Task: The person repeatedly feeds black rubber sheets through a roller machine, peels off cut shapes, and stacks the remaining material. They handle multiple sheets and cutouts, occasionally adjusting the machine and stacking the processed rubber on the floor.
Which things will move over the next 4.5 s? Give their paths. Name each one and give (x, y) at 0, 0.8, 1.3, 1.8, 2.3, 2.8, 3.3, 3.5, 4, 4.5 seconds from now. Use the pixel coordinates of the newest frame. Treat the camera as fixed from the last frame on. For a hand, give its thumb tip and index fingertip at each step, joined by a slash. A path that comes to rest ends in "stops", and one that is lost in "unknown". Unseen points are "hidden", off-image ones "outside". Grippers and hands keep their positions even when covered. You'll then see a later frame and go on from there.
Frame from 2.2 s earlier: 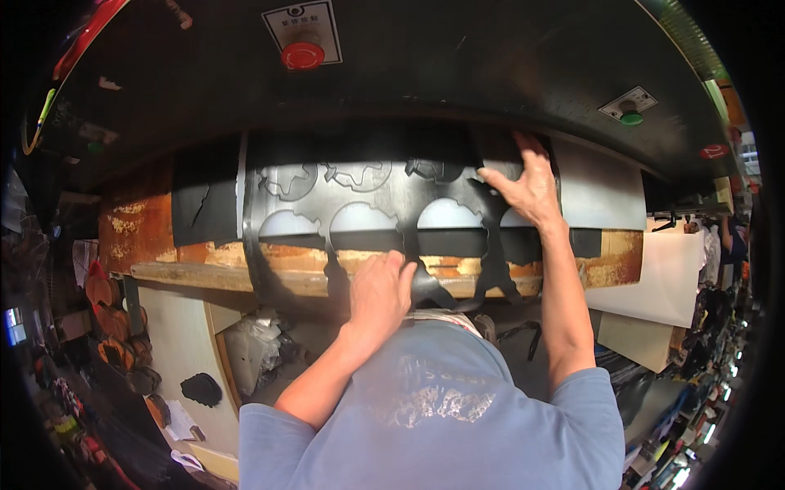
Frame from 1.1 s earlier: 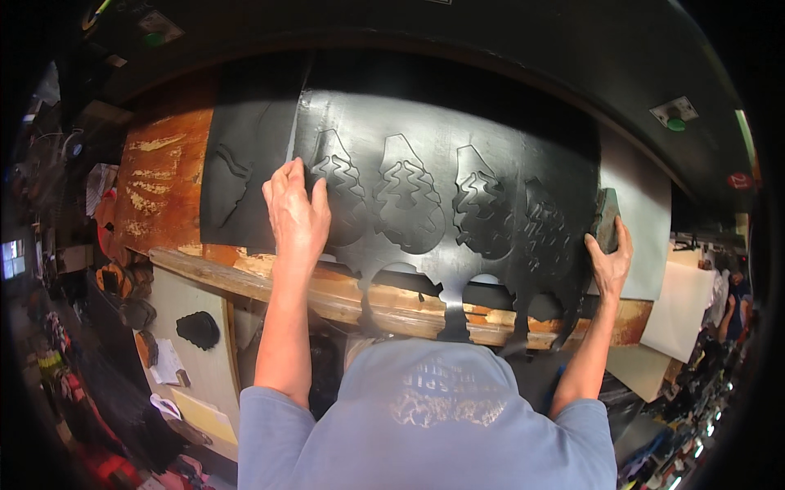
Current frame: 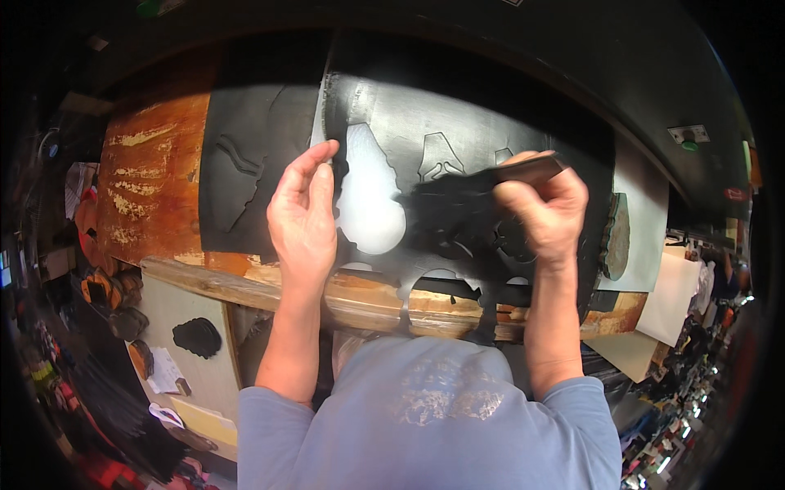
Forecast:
large black rubber sheet: (454, 196) (468, 214) (480, 200) (484, 200) (491, 198) (488, 198) (488, 198) (479, 196) (452, 191) (452, 191)
bunch of black rubber soles: (472, 202) (451, 192) (510, 222) (515, 207) (517, 203) (575, 223) (569, 226) (566, 225) (624, 254) (547, 235)
left hand: (323, 172)/(329, 150) (422, 155)/(412, 139) (375, 168)/(357, 144) (479, 173)/(465, 171) (491, 164)/(496, 160) (529, 197)/(515, 199) (550, 202)/(536, 189) (553, 200)/(541, 185) (534, 200)/(511, 175) (541, 257)/(546, 225)
right hand: (495, 192)/(505, 173) (435, 171)/(448, 135) (520, 205)/(524, 188) (504, 188)/(519, 164) (509, 194)/(515, 169) (574, 215)/(577, 204) (568, 218)/(568, 199) (558, 215)/(568, 190) (631, 246)/(639, 239) (617, 227)/(608, 188)

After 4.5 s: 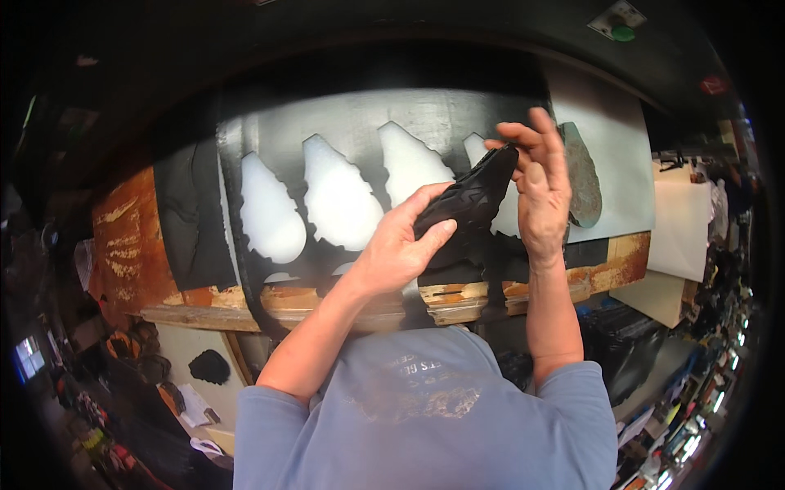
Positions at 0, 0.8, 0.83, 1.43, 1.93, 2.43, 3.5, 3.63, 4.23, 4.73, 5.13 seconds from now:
sole-shaped cutting die: (581, 175) (581, 175) (581, 175) (581, 175) (575, 160) (552, 165) (242, 194) (230, 197) (221, 184) (219, 245) (219, 245)
large black rubber sheet: (380, 190) (380, 190) (380, 190) (380, 190) (395, 170) (386, 188) (361, 180) (360, 182) (362, 180) (374, 194) (367, 237)
bunch of black rubber soles: (469, 198) (209, 365) (211, 366) (207, 373) stops
wooden sliding press table: (386, 306) (386, 306) (386, 306) (386, 306) (386, 306) (386, 306) (386, 306) (386, 306) (386, 306) (363, 269) (358, 249)
left hand: (455, 226)/(458, 188) (189, 376)/(188, 371) (192, 376)/(192, 372) (195, 332)/(189, 324) (445, 250)/(441, 224) (464, 272)/(450, 273) (258, 230)/(247, 229) (256, 221)/(247, 224) (241, 196)/(234, 182) (327, 273)/(322, 277) (324, 263)/(319, 269)
right hand: (536, 162)/(520, 121) (445, 148)/(441, 137) (448, 146)/(444, 135) (518, 145)/(534, 125) (559, 185)/(591, 156) (545, 203)/(565, 147) (291, 228)/(291, 165) (287, 225)/(286, 164) (271, 205)/(279, 148) (585, 117)/(572, 121) (535, 202)/(530, 210)

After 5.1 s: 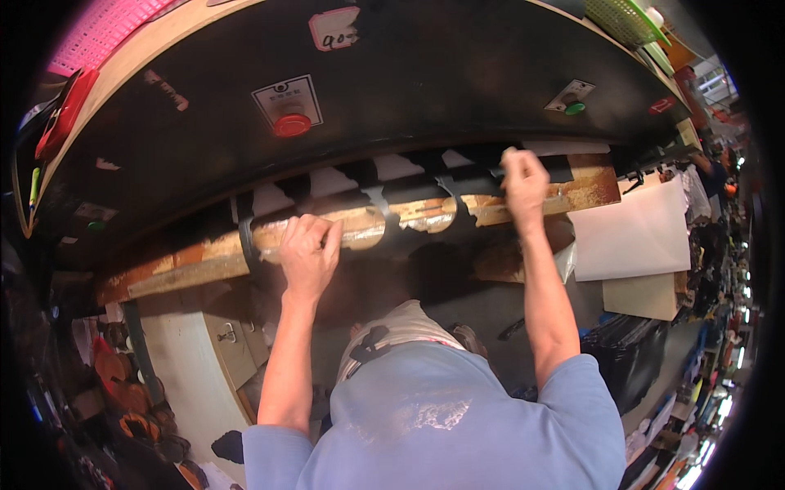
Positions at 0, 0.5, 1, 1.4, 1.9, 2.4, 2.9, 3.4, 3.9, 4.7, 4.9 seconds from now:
sole-shaped cutting die: (276, 118) (276, 118) (276, 118) (305, 80) (344, 112) hidden hidden hidden (359, 118) (409, 138) (409, 138)
large black rubber sheet: (374, 196) (377, 198) (363, 170) (355, 142) (376, 144) (383, 179) (379, 197) (378, 190) (384, 153) (384, 163) (387, 176)
wooden sliding press table: (362, 227) (353, 225) (334, 233) (334, 233) (346, 232) (360, 233) (385, 225) (375, 224) (365, 230) (380, 239) (387, 235)
left hand: (334, 222)/(329, 228) (337, 226)/(331, 234) (273, 197)/(271, 176) (277, 183)/(264, 153) (331, 236)/(330, 223) (328, 224)/(328, 214) (366, 210)/(356, 220) (370, 229)/(366, 233) (324, 171)/(317, 145) (360, 241)/(358, 238) (349, 229)/(347, 230)
right hand: (507, 148)/(506, 160) (467, 174)/(470, 188) (292, 182)/(299, 135) (337, 145)/(341, 102) (346, 165)/(350, 130) (544, 85)/(543, 95) (460, 178)/(470, 191) (446, 160)/(449, 168) (366, 154)/(372, 103) (463, 122)/(470, 108) (549, 70)/(548, 76)

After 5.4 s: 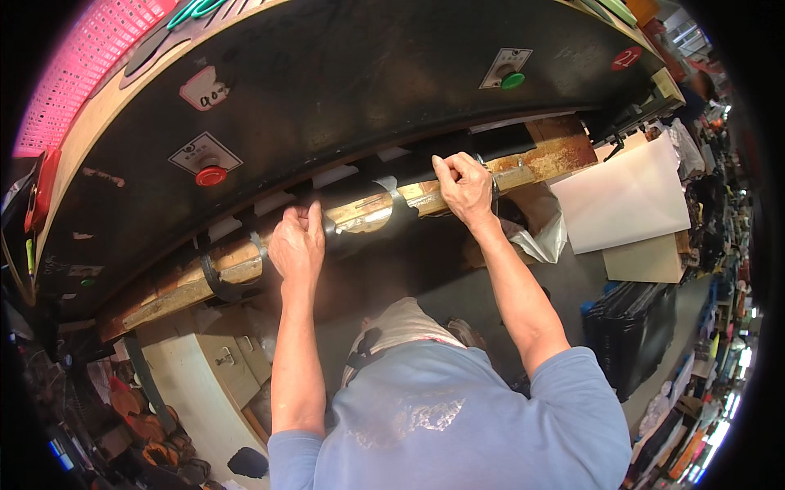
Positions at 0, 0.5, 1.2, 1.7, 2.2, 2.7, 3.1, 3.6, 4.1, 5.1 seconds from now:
sole-shaped cutting die: (353, 140) (353, 140) (353, 140) (373, 158) (428, 164) (427, 159) hidden hidden hidden (504, 197)
large black rubber sheet: (350, 194) (349, 190) (343, 215) (349, 205) (349, 205) (341, 211) (354, 232) (363, 220) (355, 226) (358, 286)
wooden sliding press table: (362, 214) (357, 214) (353, 299) (355, 301) (355, 301) (364, 302) (367, 278) (364, 233) (343, 253) (375, 369)
left hand: (315, 206)/(305, 216) (313, 207)/(303, 212) (344, 291)/(342, 290) (319, 206)/(311, 181) (318, 206)/(310, 181) (349, 291)/(349, 293) (344, 281)/(337, 295) (335, 240)/(325, 253) (342, 254)/(334, 265) (288, 362)/(261, 353)
right hand: (436, 165)/(444, 176) (458, 132)/(466, 141) (457, 150)/(472, 133) (382, 193)/(387, 140) (440, 199)/(433, 151) (444, 194)/(454, 152) (495, 96)/(495, 95) (468, 186)/(472, 187) (471, 197)/(474, 197) (500, 216)/(513, 183)

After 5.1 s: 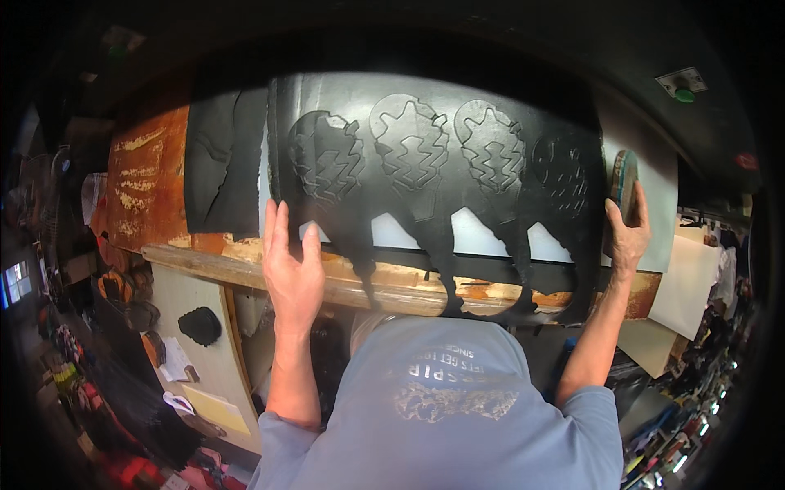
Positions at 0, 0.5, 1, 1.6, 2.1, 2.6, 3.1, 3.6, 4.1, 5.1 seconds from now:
sole-shaped cutting die: (624, 186) (617, 213) stops
large black rubber sheet: (442, 178) (430, 179) (430, 179) (422, 179) (419, 189) (419, 189) (429, 194) (436, 188) stops
bunch of black rubber soles: (328, 159) (328, 159) (323, 170) (323, 164) (381, 97) (418, 154) (423, 151) (523, 91) (518, 164) (633, 137)
left hand: (308, 228)/(278, 202) (311, 247)/(314, 233) (320, 239)/(332, 215) (318, 233)/(325, 220) (318, 267)/(320, 238) (388, 241)/(401, 227) (397, 231)/(405, 233) (422, 259)/(441, 257) (468, 231)/(481, 234) (500, 257)/(510, 252)
right hand: (608, 201)/(631, 180) (385, 219)/(380, 181) (355, 235)/(341, 185) (355, 227)/(340, 180) (422, 94)/(412, 102) (445, 211)/(431, 184) (426, 219)/(425, 178) (583, 103)/(564, 98) (507, 224)/(511, 193) (623, 143)/(626, 132)

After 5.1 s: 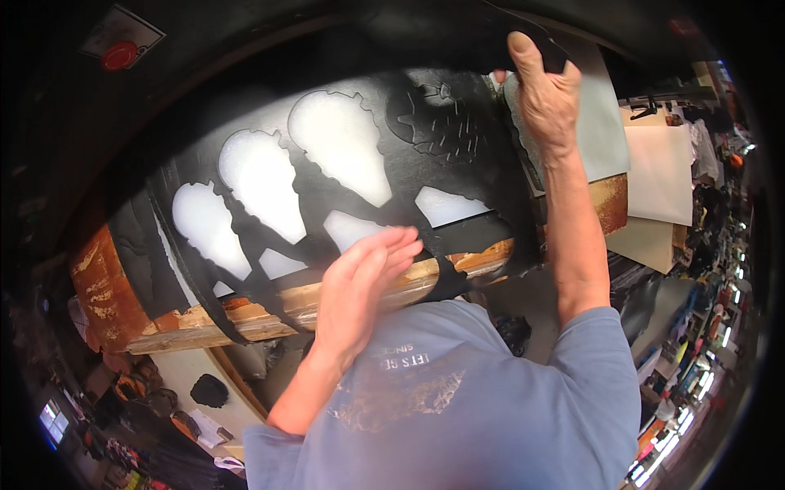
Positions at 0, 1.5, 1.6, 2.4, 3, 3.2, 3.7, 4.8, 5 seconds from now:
sole-shaped cutting die: (520, 129) (520, 129) (520, 129) (520, 129) (520, 129) (520, 129) (520, 129) (526, 123) (404, 138)
large black rubber sheet: (343, 184) (343, 184) (343, 184) (343, 184) (343, 184) (343, 184) (343, 184) (342, 159) (332, 162)
bunch of black rubber soles: (491, 37) (500, 47) (461, 63) (313, 234) (205, 393) (213, 387) (196, 396) stops
left hand: (384, 246)/(405, 230) (371, 170)/(396, 150) (344, 162)/(377, 138) (303, 254)/(316, 232) (205, 395)/(203, 386) (211, 388)/(207, 378) (188, 340)/(184, 329) (391, 222)/(375, 222) (383, 249)/(371, 240)
right hand: (489, 50)/(496, 37) (533, 87)/(528, 62) (522, 105)/(514, 76) (353, 166)/(336, 134) (345, 165)/(335, 148) (349, 164)/(340, 148) (375, 162)/(368, 141) (517, 134)/(530, 88) (395, 162)/(400, 88)

